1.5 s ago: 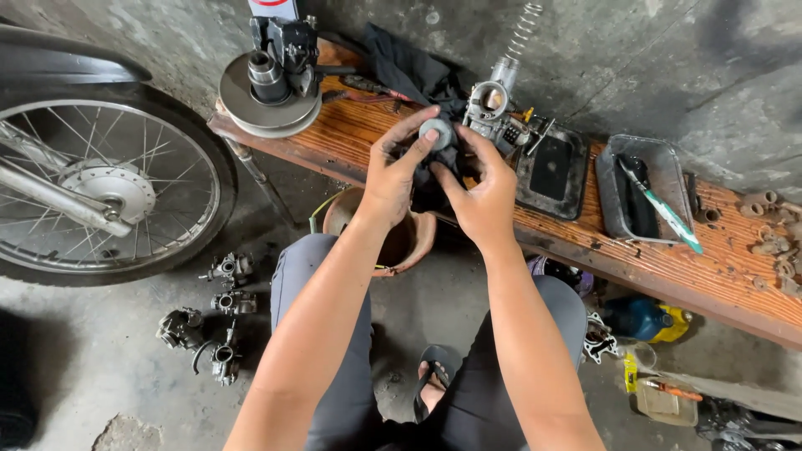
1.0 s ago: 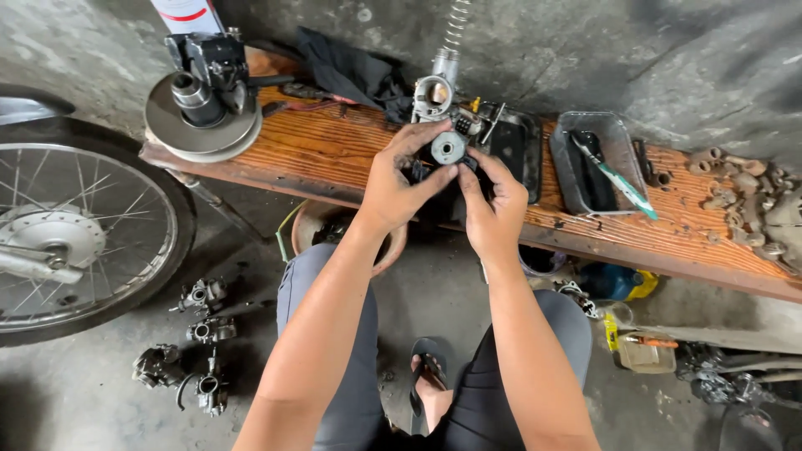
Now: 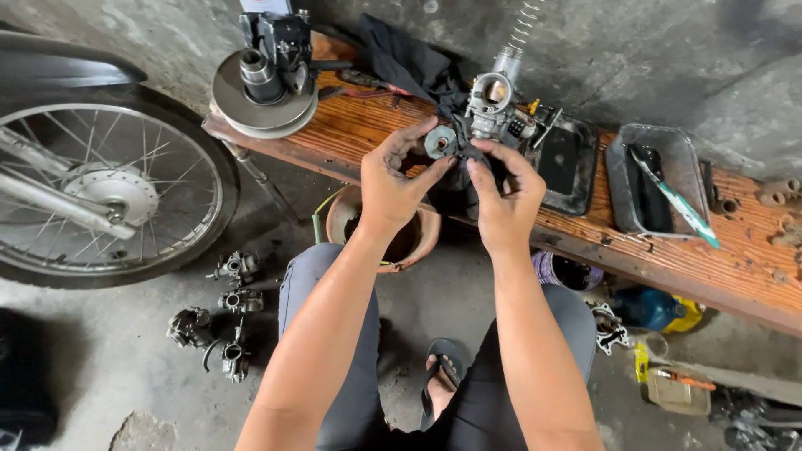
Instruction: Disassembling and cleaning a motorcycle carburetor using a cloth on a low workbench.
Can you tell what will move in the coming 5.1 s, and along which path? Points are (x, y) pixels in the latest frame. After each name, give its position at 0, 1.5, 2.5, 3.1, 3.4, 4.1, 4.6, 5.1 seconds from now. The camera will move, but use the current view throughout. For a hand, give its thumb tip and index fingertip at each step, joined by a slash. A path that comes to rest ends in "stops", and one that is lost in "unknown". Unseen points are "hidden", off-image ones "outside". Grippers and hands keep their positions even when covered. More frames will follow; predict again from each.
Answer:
round grey metal carburetor cap: (440, 142) (474, 150) (473, 151) (473, 149) (470, 149) (472, 155) (469, 148) (473, 155)
small dark grey rag: (459, 178) (490, 181) (477, 195) (476, 191) (483, 188) (483, 187) (478, 205) (489, 181)
left hand: (453, 161)/(434, 122) (470, 165)/(474, 126) (467, 157)/(476, 120) (470, 151)/(473, 128) (470, 156)/(470, 133) (471, 165)/(475, 136) (467, 158)/(472, 128) (463, 158)/(471, 132)
right hand: (466, 158)/(473, 147) (484, 159)/(484, 149) (495, 159)/(501, 147) (467, 174)/(483, 163) (491, 161)/(505, 153) (490, 161)/(486, 149) (489, 180)/(479, 174) (483, 175)/(474, 163)

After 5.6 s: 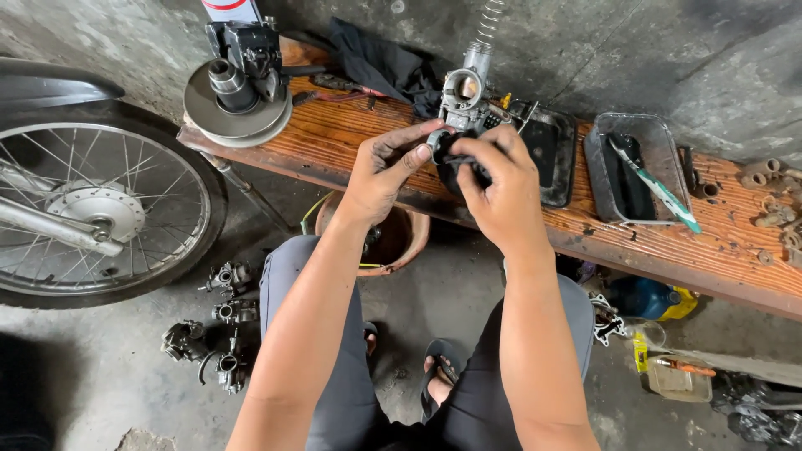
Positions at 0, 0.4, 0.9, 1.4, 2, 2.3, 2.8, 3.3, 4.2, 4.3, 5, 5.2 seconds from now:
round grey metal carburetor cap: (439, 144) (441, 144) (439, 136) (439, 141) (442, 147) (441, 145) (437, 151) (445, 145) (319, 85) (320, 83) (412, 120) (450, 115)
small dark grey rag: (459, 170) (454, 172) (463, 185) (448, 173) (454, 188) (452, 190) (458, 187) (465, 175) (375, 121) (352, 115) (368, 112) (368, 112)
left hand: (429, 147)/(435, 121) (439, 151)/(442, 121) (426, 141)/(435, 113) (433, 148)/(436, 116) (444, 160)/(444, 130) (441, 159)/(438, 123) (453, 172)/(438, 129) (444, 161)/(446, 128) (322, 108)/(294, 77) (323, 108)/(294, 74) (410, 131)/(402, 101) (438, 116)/(428, 86)
right hand: (465, 161)/(453, 150) (453, 157)/(452, 145) (478, 153)/(471, 144) (451, 161)/(440, 146) (452, 151)/(456, 140) (451, 156)/(453, 149) (465, 149)/(467, 139) (462, 142)/(465, 137) (392, 95)/(408, 94) (365, 91)/(382, 93) (409, 134)/(415, 113) (444, 130)/(463, 97)

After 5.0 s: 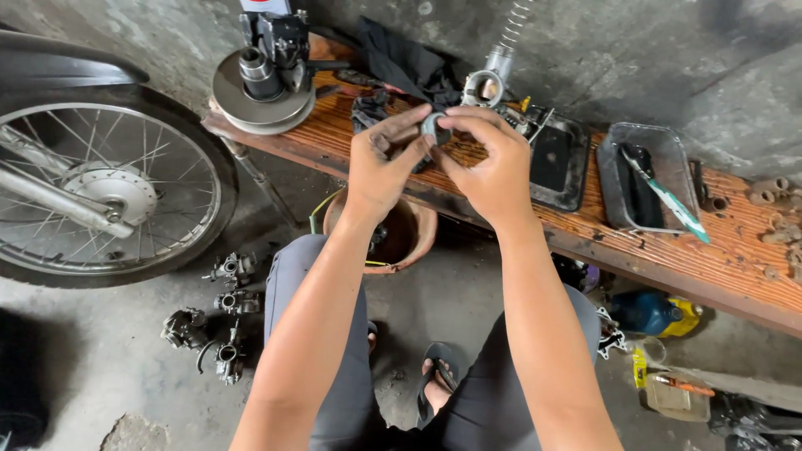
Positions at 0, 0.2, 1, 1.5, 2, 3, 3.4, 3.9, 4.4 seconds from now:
round grey metal carburetor cap: (435, 128) (472, 125) (510, 192) (550, 162) (528, 160) (629, 67) (646, 90) (637, 101) (628, 111)
silver carburetor body with spring: (487, 93) (487, 93) (525, 113) (532, 113) (521, 119) (527, 113) (528, 122) (541, 133) (540, 131)
left hand: (432, 139)/(426, 110) (461, 125)/(452, 97) (550, 118)/(511, 68) (547, 121)/(529, 65) (530, 121)/(526, 63) (549, 122)/(543, 76) (545, 130)/(547, 84) (560, 143)/(564, 108) (560, 139)/(561, 108)
right hand: (432, 141)/(440, 121) (465, 140)/(485, 109) (497, 205)/(523, 178) (533, 168)/(562, 151) (513, 167)/(538, 148) (610, 81)/(647, 48) (631, 106)/(665, 74) (626, 115)/(649, 89) (618, 123)/(640, 99)

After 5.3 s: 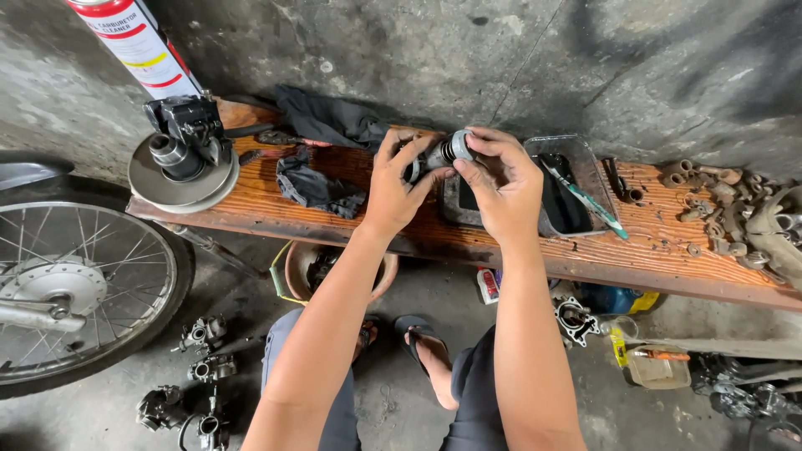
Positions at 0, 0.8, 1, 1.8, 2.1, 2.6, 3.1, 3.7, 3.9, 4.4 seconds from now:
round grey metal carburetor cap: (461, 145) (443, 153) (443, 155) (440, 155) (440, 151) (438, 151) (436, 151) (435, 156) (436, 154) (433, 149)
left hand: (451, 168)/(439, 141) (442, 170)/(436, 141) (441, 171)/(438, 137) (444, 172)/(439, 138) (445, 169)/(441, 134) (441, 167)/(438, 133) (436, 168)/(433, 135) (443, 172)/(435, 133) (441, 168)/(434, 130) (436, 167)/(423, 130)
right hand: (459, 160)/(471, 142) (441, 168)/(449, 152) (439, 170)/(447, 153) (438, 166)/(443, 154) (434, 163)/(443, 151) (429, 162)/(437, 153) (419, 160)/(433, 153) (424, 168)/(433, 137) (417, 167)/(431, 136) (429, 156)/(434, 137)

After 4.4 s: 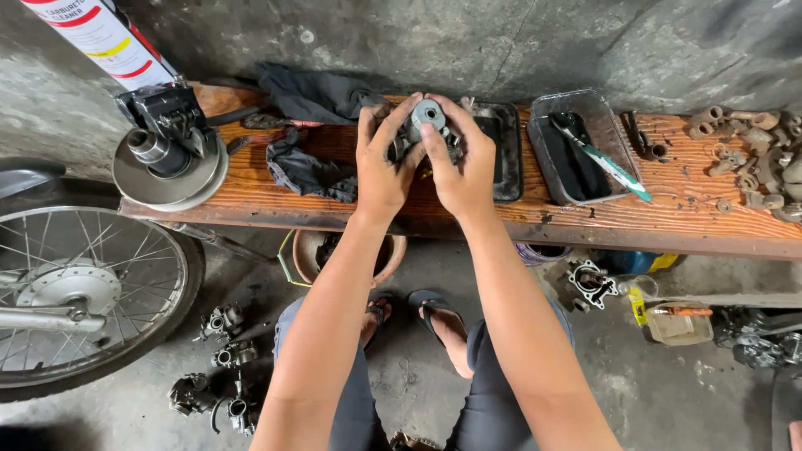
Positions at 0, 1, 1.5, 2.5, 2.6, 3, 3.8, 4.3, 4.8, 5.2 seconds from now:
round grey metal carburetor cap: (429, 116) (426, 113) (423, 113) (445, 144) (447, 146) (444, 145) (440, 154) (439, 155) (425, 166) (427, 162)
silver carburetor body with spring: (412, 140) (411, 140) (405, 138) (415, 149) (418, 150) (404, 146) (403, 153) (399, 155) (383, 161) (386, 159)
left hand: (433, 136)/(416, 96) (431, 136)/(418, 92) (430, 131)/(414, 87) (431, 165)/(428, 137) (429, 166)/(432, 136) (425, 157)/(417, 117) (419, 172)/(419, 127) (417, 175)/(414, 126) (408, 185)/(400, 134) (414, 183)/(404, 133)
right hand: (424, 125)/(429, 103) (415, 124)/(428, 96) (416, 126)/(421, 97) (436, 159)/(441, 121) (437, 163)/(443, 125) (435, 164)/(440, 128) (429, 175)/(434, 137) (429, 174)/(435, 138) (418, 184)/(419, 149) (419, 181)/(421, 144)

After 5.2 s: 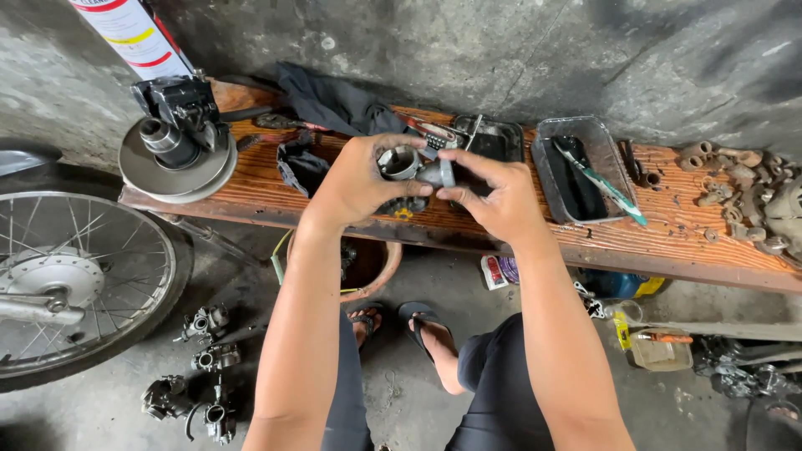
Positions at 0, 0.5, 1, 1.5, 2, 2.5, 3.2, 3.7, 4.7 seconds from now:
round grey metal carburetor cap: (446, 173) (470, 155) hidden hidden hidden hidden hidden hidden (475, 153)
silver carburetor body with spring: (406, 168) (432, 159) (456, 169) (451, 167) (446, 166) (449, 178) (443, 171) (436, 179) (429, 158)
left hand: (432, 193)/(424, 143) (446, 173)/(445, 127) (473, 185)/(466, 147) (479, 194)/(454, 148) (470, 192)/(449, 157) (463, 197)/(453, 146) (467, 194)/(448, 150) (453, 187)/(439, 168) (448, 179)/(424, 138)
right hand: (437, 191)/(442, 156) (455, 167)/(460, 141) (504, 134)/(489, 154) (515, 148)/(486, 158) (510, 156)/(485, 146) (497, 145)/(453, 140) (507, 143)/(460, 133) (497, 175)/(453, 133) (477, 160)/(465, 132)

